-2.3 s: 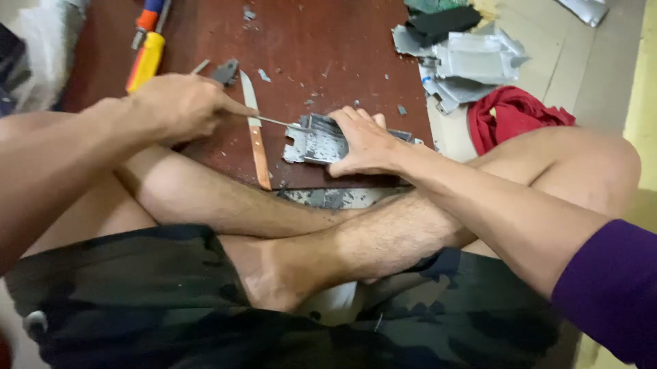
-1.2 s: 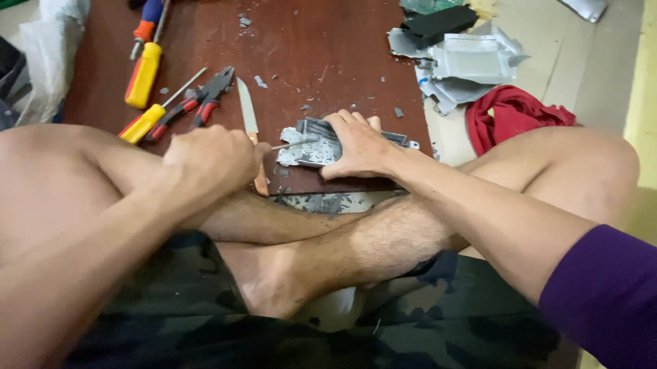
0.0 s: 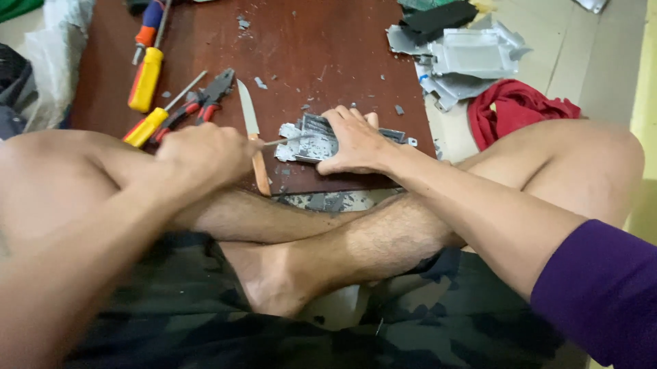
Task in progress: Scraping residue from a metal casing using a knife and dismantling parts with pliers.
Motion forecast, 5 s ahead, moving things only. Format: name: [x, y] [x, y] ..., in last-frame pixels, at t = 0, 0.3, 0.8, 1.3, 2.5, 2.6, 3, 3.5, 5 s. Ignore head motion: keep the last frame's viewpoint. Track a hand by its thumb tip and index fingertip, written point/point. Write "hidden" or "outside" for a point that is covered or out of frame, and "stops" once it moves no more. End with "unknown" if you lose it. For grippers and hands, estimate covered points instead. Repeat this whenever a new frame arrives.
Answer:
silver metal casing: [325, 142] [323, 141] [324, 141] [321, 142] [318, 144] [320, 144] [321, 144] [323, 137] [349, 77]
blue-handled long screwdriver: [255, 147] [254, 140] [238, 133] [237, 130] [286, 134] [269, 132] [268, 130] [261, 136] [220, 118]
left hand: [244, 147]/[231, 164] [249, 135]/[222, 151] [236, 132]/[213, 143] [226, 125]/[215, 135] [281, 131]/[263, 139] [261, 132]/[243, 142] [258, 129]/[236, 137] [267, 132]/[239, 140] [214, 128]/[210, 129]
right hand: [323, 170]/[324, 119] [320, 170]/[320, 119] [321, 169]/[321, 119] [318, 169]/[315, 117] [343, 176]/[344, 125] [349, 174]/[348, 126] [355, 171]/[350, 122] [349, 171]/[348, 121] [357, 120]/[380, 76]

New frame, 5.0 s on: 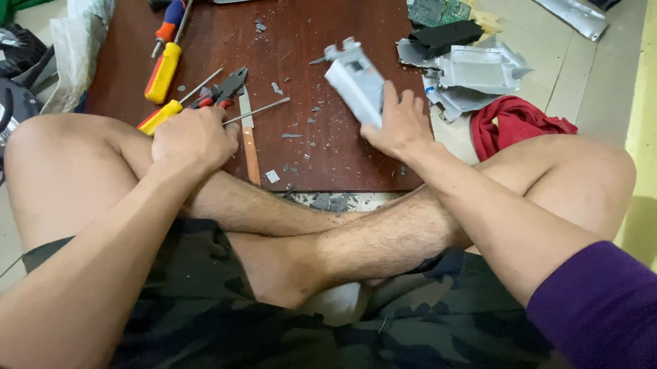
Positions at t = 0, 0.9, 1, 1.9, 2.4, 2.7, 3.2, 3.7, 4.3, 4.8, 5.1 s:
silver metal casing: [360, 87] [360, 85] [345, 99] [334, 112] [337, 115] [332, 119] [330, 126] stops
blue-handled long screwdriver: [234, 120] [218, 103] [215, 101] [217, 103] [210, 100] stops
wooden-handled knife: [248, 133] [248, 133] [248, 133] [248, 133] [254, 129] [252, 103] [307, 126] [313, 134] [311, 137] [313, 132] [307, 128]
left hand: [227, 129]/[222, 130] [214, 118]/[206, 116] [214, 114]/[206, 111] [210, 117]/[204, 110] [266, 131]/[237, 123] [241, 117]/[238, 120] [272, 116]/[267, 123] [282, 126]/[272, 132] [287, 129]/[278, 138] [276, 127]/[269, 133] [268, 115]/[266, 124]
right hand: [365, 129]/[389, 87] [396, 79]/[368, 95] [382, 88]/[354, 109] [332, 134]/[365, 105] [334, 146]/[369, 112] [326, 150]/[362, 114] [317, 157]/[356, 116] [315, 156]/[354, 117] stops

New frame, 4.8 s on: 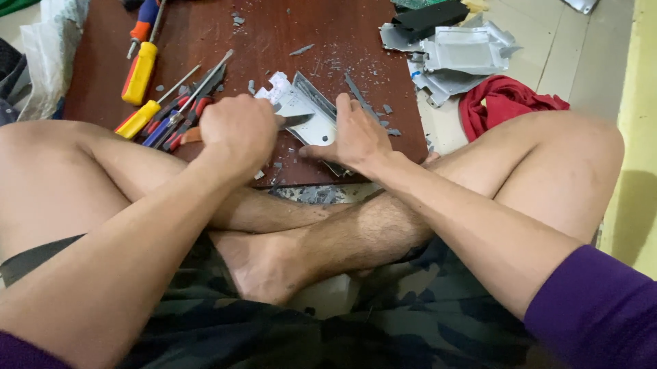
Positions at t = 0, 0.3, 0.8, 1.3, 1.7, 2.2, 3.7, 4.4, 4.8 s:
silver metal casing: [312, 120] [313, 120] [308, 120] [308, 122] [308, 141] [317, 146] [313, 146] stops
wooden-handled knife: [251, 128] [243, 122] [237, 114] [218, 110] [286, 139] [303, 124] [309, 130] [291, 134] [212, 109]
left hand: [258, 125]/[252, 131] [249, 113]/[248, 122] [260, 112]/[247, 111] [250, 109]/[221, 111] [282, 159]/[276, 168] [304, 149]/[297, 151] [298, 148]/[294, 150] [285, 139]/[282, 143] [252, 112]/[239, 116]
right hand: [299, 150]/[338, 111] [298, 148]/[338, 111] [296, 151]/[334, 112] [302, 158]/[337, 109] [320, 141]/[338, 134] [326, 151]/[341, 159] [327, 148]/[339, 152] [327, 145]/[335, 141] [332, 141]/[334, 135]

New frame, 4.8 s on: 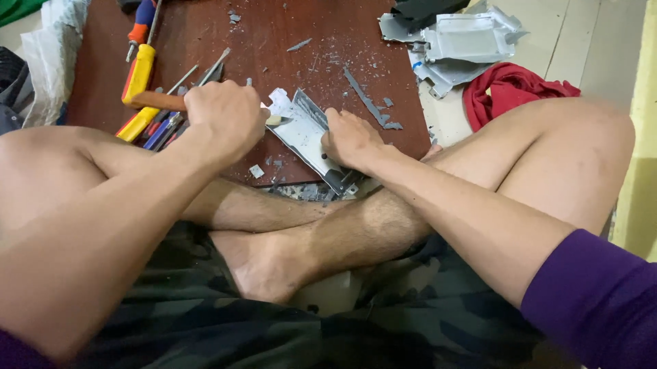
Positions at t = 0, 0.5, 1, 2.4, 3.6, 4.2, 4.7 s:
wooden-handled knife: [210, 110] [221, 119] [212, 115] [225, 118] [195, 118] [194, 109] [199, 120]
left hand: [251, 112]/[238, 116] [263, 118]/[249, 125] [250, 111]/[241, 120] [265, 117]/[252, 121] [241, 113]/[230, 116] [249, 116]/[224, 117] [253, 117]/[241, 118]

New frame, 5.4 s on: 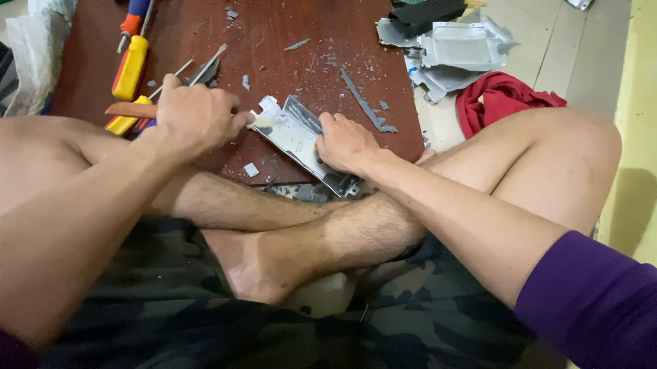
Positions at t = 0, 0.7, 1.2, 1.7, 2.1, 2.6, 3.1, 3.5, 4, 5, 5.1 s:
silver metal casing: [305, 144] [312, 131] [318, 130] [320, 144] stops
wooden-handled knife: [191, 115] [191, 127] [196, 130] stops
left hand: [244, 116]/[232, 117] [234, 120]/[224, 123] [234, 125]/[231, 126] [241, 128]/[234, 126] [240, 130]/[233, 126] [241, 132]/[234, 128] stops
right hand: [323, 141]/[328, 133] [332, 127]/[339, 119] [337, 120]/[344, 110] [324, 118]/[343, 130] [330, 114]/[338, 127] [325, 116]/[336, 116] [328, 111]/[334, 114] [326, 112]/[335, 119] stops

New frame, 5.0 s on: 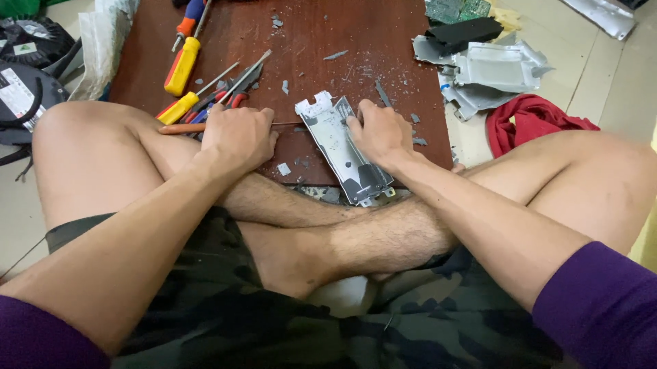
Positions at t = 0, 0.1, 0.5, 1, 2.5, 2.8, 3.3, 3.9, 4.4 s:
silver metal casing: [344, 148] [344, 147] [344, 144] [352, 135] stops
left hand: [270, 129]/[262, 128] [270, 130]/[262, 127] [265, 130]/[253, 129] [263, 135]/[254, 139] [269, 136]/[259, 138] stops
right hand: [353, 119]/[363, 127] [355, 117]/[362, 124] [361, 125]/[366, 123] [368, 118]/[371, 115] [365, 119]/[370, 113] [364, 121]/[373, 116] [365, 118]/[373, 117] [368, 123]/[372, 117] [374, 127]/[374, 120]

